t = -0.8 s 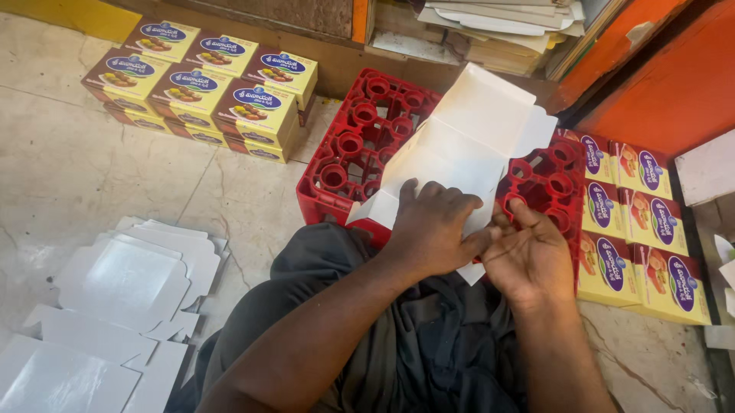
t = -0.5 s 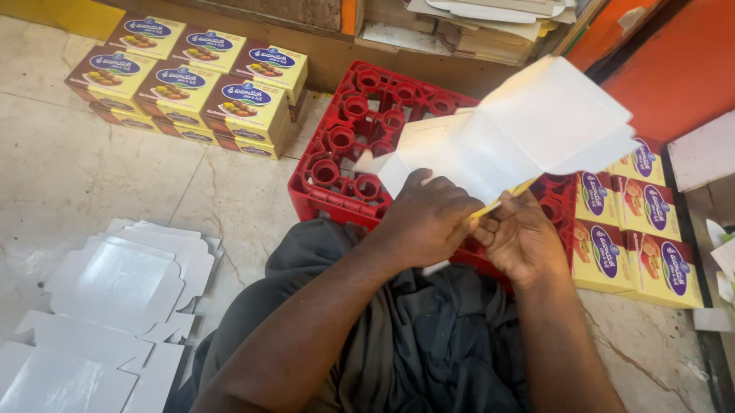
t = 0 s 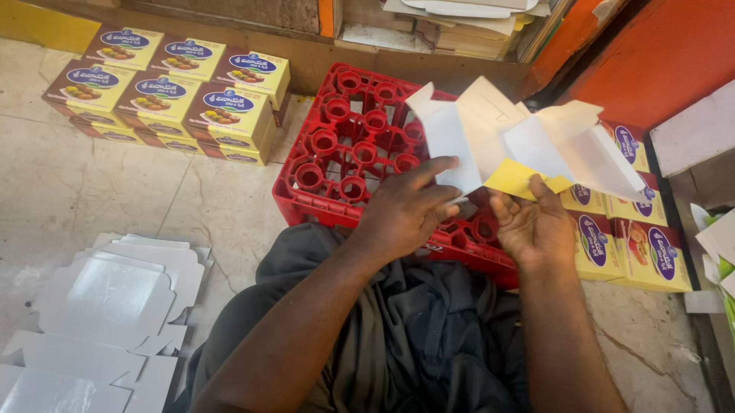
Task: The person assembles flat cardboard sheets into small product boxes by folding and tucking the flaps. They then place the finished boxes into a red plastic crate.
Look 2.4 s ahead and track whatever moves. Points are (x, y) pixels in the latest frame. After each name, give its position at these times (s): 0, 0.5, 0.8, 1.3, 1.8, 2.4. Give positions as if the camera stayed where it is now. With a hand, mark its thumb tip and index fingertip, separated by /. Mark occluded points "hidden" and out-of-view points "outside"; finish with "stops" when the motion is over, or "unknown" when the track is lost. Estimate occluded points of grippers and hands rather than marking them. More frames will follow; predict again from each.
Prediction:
white and yellow folding cardboard box: (523, 147) (539, 140) (536, 136) (528, 123) (497, 125) (431, 131)
left hand: (461, 214)/(460, 189) (439, 205)/(445, 171) (439, 207)/(447, 176) (459, 220)/(464, 187) (376, 143)/(380, 144) (409, 179)/(391, 140)
right hand: (539, 177)/(523, 169) (489, 190)/(540, 165) (487, 195)/(539, 171) (485, 196)/(551, 179) (510, 201)/(522, 140) (516, 196)/(522, 167)

